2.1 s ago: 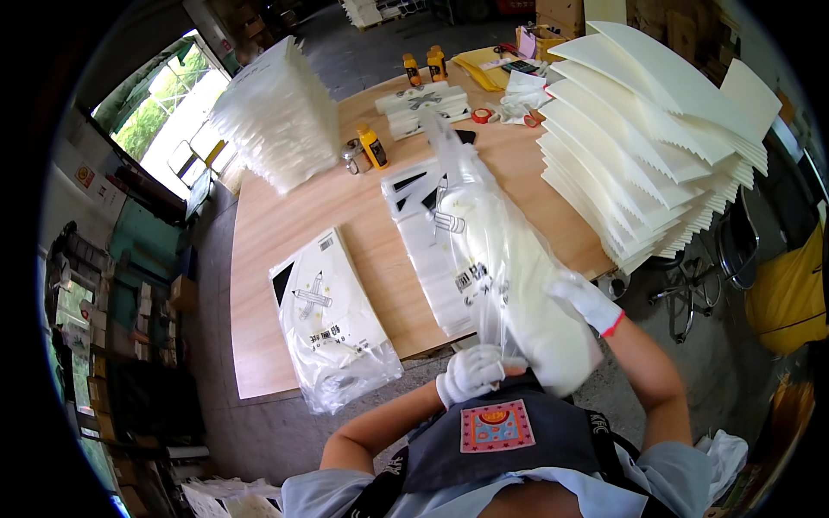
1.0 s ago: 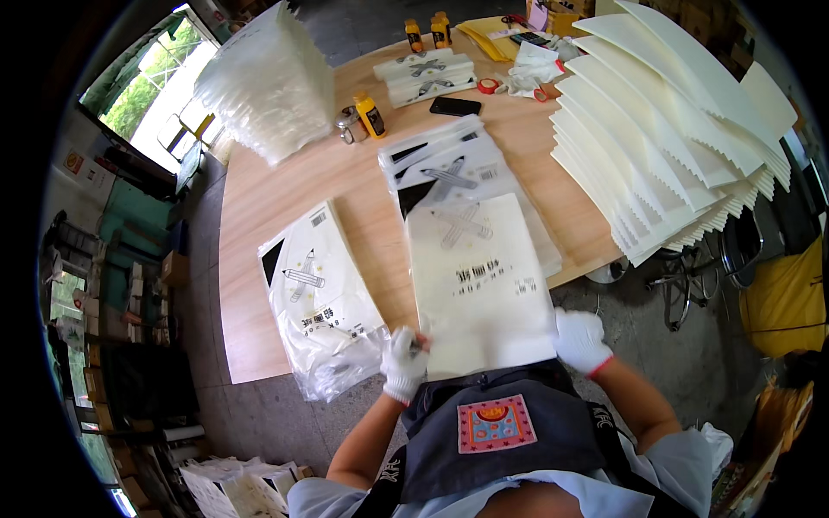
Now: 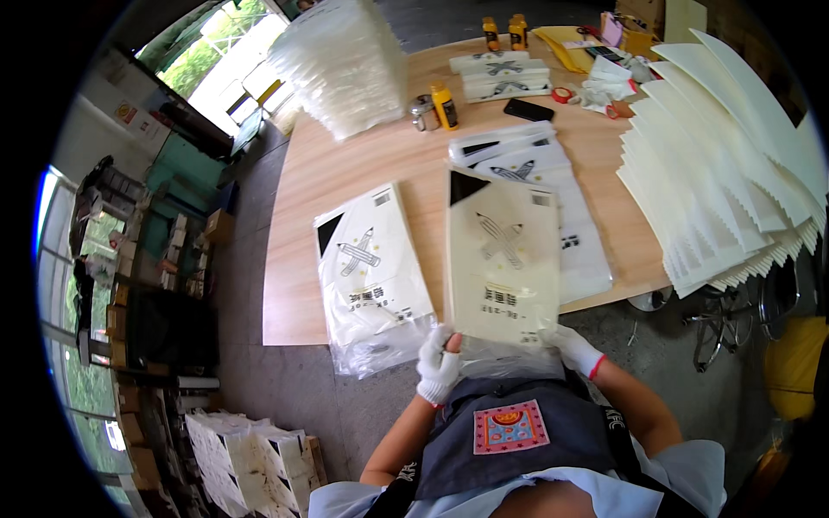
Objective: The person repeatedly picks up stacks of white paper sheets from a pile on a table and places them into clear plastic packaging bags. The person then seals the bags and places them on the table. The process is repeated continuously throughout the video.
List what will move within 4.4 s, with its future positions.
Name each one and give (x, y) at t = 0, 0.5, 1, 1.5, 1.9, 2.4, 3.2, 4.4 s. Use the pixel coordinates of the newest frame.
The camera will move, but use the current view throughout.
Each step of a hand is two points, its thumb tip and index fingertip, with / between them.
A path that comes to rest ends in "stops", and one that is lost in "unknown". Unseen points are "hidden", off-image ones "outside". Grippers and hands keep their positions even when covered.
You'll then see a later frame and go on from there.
clear printed plastic bag: (503, 262) (365, 272) (401, 289) stops
stack of white paper sheets: (503, 255) (364, 260) (392, 274) stops
clear printed plastic bag: (560, 205) (560, 205) (560, 205) (534, 223) (539, 221) (553, 227) (643, 280) (643, 280)
stack of white paper sheets: hidden hidden hidden hidden hidden hidden (787, 129) (698, 228)
left hand: (453, 336)/(452, 340) (346, 334)/(332, 328) (524, 278)/(523, 265) (535, 249)/(533, 248) (514, 185)/(519, 175) (555, 218)/(564, 200) (663, 190)/(662, 156) (633, 345)/(656, 269)
right hand: (541, 328)/(533, 324) (420, 301)/(423, 304) (495, 341)/(492, 341) (542, 293)/(536, 294) (558, 260)/(565, 267) (528, 241)/(520, 221) (779, 152)/(775, 142) (672, 311)/(678, 291)

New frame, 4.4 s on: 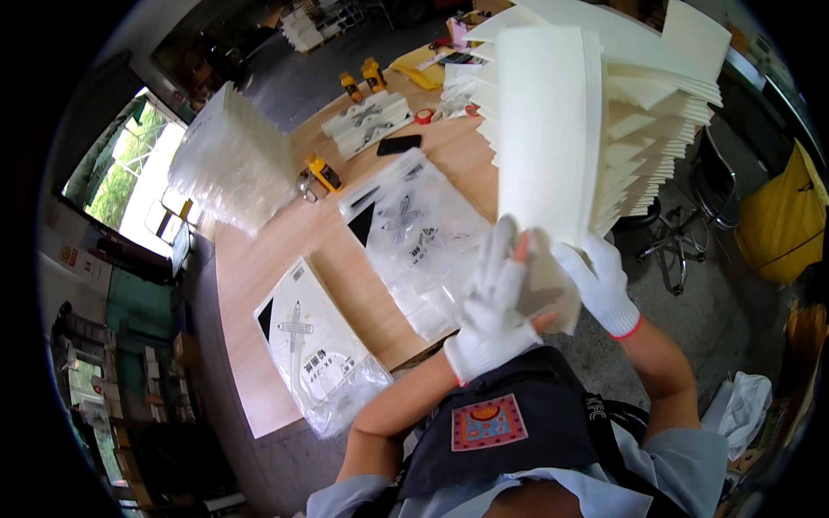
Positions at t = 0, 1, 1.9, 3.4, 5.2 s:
clear printed plastic bag: (422, 249) (409, 252) (418, 306) (298, 338) (305, 332)
stack of white paper sheets: (548, 175) (452, 260) (408, 303) (285, 328) (303, 326)
clear printed plastic bag: hidden hidden (371, 235) (371, 235) (432, 240)
left hand: (540, 309)/(514, 233) (508, 307)/(524, 290) (422, 392)/(420, 397) (321, 405)/(306, 404) (459, 292)/(453, 287)
right hand: (556, 262)/(558, 240) (476, 290)/(472, 275) (537, 355)/(546, 350) (380, 375)/(385, 377) (485, 321)/(482, 327)

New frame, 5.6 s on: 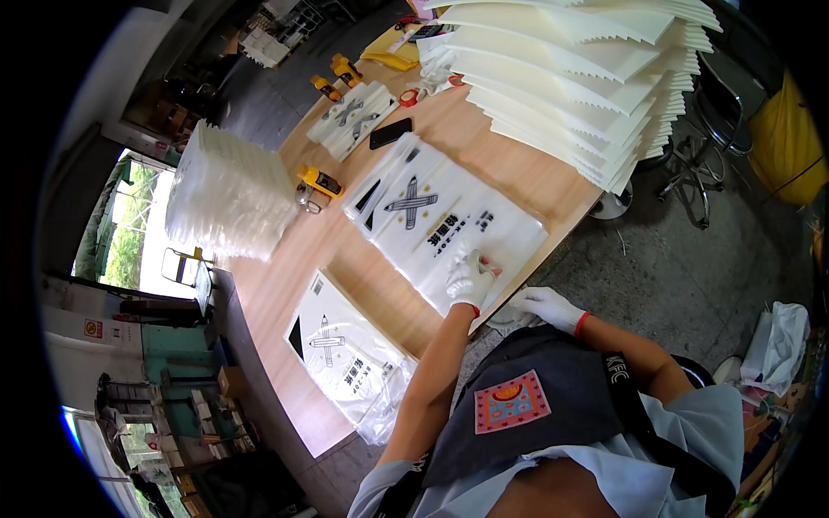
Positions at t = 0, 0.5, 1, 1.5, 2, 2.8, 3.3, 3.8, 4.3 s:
clear printed plastic bag: (448, 231) (447, 228) (440, 235) (464, 248) (464, 248) (464, 248) (464, 248) (446, 252) (407, 234)
stack of white paper sheets: hidden hidden hidden outside outside (541, 112) (537, 196) (511, 264) (469, 267)
left hand: (495, 270)/(485, 268) (469, 246)/(469, 243) (436, 211)/(435, 209) (426, 220)/(394, 190) (496, 136)/(480, 109) (404, 109)/(423, 104) (475, 246)/(425, 213) (515, 317)/(530, 309) (470, 266)/(474, 255)
right hand: (517, 301)/(515, 306) (489, 250)/(492, 253) (461, 226)/(454, 235) (526, 217)/(504, 203) outside (678, 57)/(647, 22) (593, 256)/(598, 237) (530, 253)/(526, 256) (490, 275)/(480, 244)

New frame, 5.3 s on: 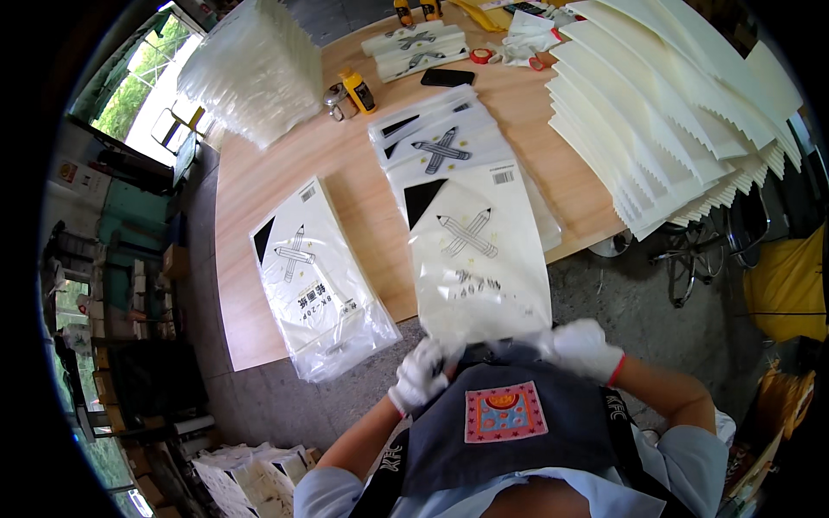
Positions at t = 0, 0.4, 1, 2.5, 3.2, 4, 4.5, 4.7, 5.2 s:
clear printed plastic bag: (475, 259) (482, 242) (297, 274) (308, 288) stops
stack of white paper sheets: (475, 253) (479, 229) (293, 263) (303, 273) stops
clear printed plastic bag: (448, 146) (448, 146) (448, 146) (473, 197) (481, 193) (481, 193) (481, 193) (481, 193) (465, 196)
stack of white paper sheets: hidden hidden hidden hidden (742, 71) (755, 50) (649, 140) (639, 141) (533, 259)
left hand: (447, 365)/(440, 357) (421, 332)/(426, 331) (270, 353)/(277, 354) (435, 156)/(437, 150) (464, 217)/(450, 173) (641, 101)/(650, 115) (539, 99)/(550, 102) (598, 248)/(594, 170) (462, 222)/(458, 200)
right hand: (554, 342)/(565, 343) (576, 298)/(578, 300) (365, 298)/(367, 300) (518, 238)/(521, 242) (555, 233)/(542, 214) (743, 72)/(745, 61) (743, 173)/(729, 127) (619, 221)/(631, 168) (580, 296)/(585, 289)

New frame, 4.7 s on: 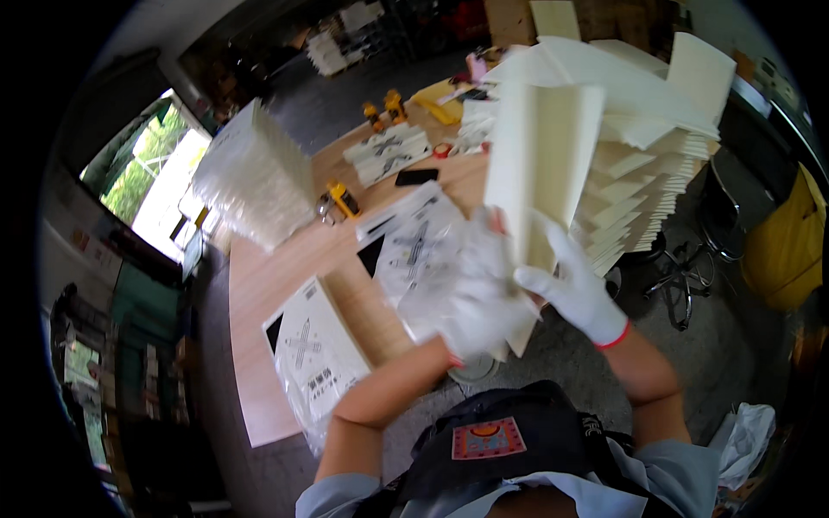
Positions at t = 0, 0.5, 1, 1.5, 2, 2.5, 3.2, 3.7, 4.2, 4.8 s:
clear printed plastic bag: (421, 262) (430, 275) (393, 282) (415, 268) (436, 316) (452, 310) (300, 347) (310, 346) stops
stack of white paper sheets: (541, 194) (499, 316) (452, 290) (464, 312) (447, 330) (449, 298) (299, 340) (309, 339) stops
left hand: (532, 288)/(514, 229) (436, 295)/(431, 279) (492, 318)/(504, 304) (457, 326)/(460, 317) (424, 397)/(419, 404) (439, 418)/(433, 415) (296, 412)/(302, 416) (372, 363)/(362, 351) (464, 305)/(462, 304) (430, 254)/(425, 250)
right hand: (538, 261)/(544, 217) (550, 339)/(554, 331) (478, 316)/(474, 305) (499, 284)/(501, 271) (539, 360)/(543, 351) (555, 378)/(564, 379) (384, 365)/(388, 370) (425, 400)/(425, 400) (478, 341)/(474, 346) (476, 296)/(480, 307)

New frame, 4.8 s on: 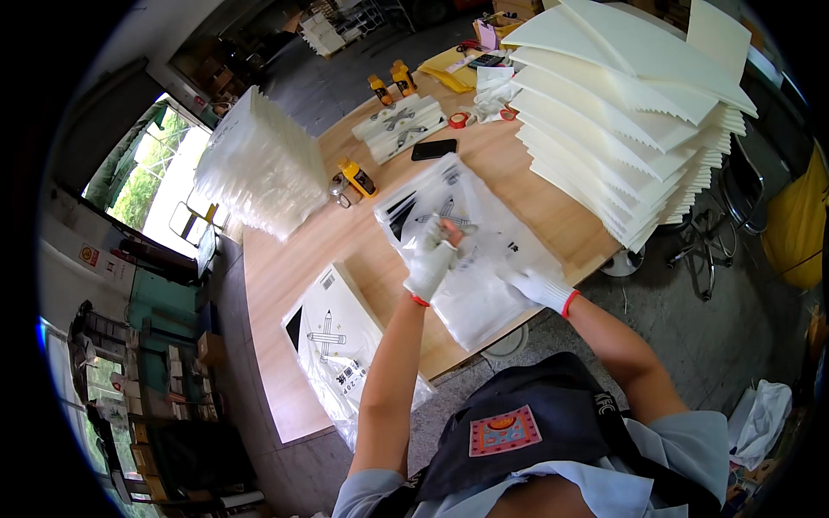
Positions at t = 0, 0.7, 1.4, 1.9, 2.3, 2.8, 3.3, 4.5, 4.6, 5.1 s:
clear printed plastic bag: (473, 253) (573, 317) (573, 317) (573, 317) (573, 317) (467, 281) (468, 274) (479, 300) (484, 301) (473, 310)
stack of white paper sheets: hidden (673, 50) (683, 57) (602, 151) (584, 208) (540, 293) (517, 296) (483, 287) (484, 289) (478, 293)
left hand: (455, 235)/(449, 231) (458, 222)/(439, 186) (573, 99)/(604, 115) (506, 159)/(513, 139) (522, 312)/(496, 256) (511, 340)/(514, 333) (533, 308)/(543, 287) (447, 379)/(441, 381) (452, 400)/(447, 400) (457, 369)/(457, 367)
right hand: (505, 274)/(508, 286) (640, 118)/(628, 97) (656, 80)/(660, 71) (681, 148)/(656, 117) (599, 278)/(599, 265) (558, 299)/(553, 292) (521, 319)/(523, 301) (569, 330)/(567, 333) (548, 323)/(542, 329) (583, 329)/(578, 336)

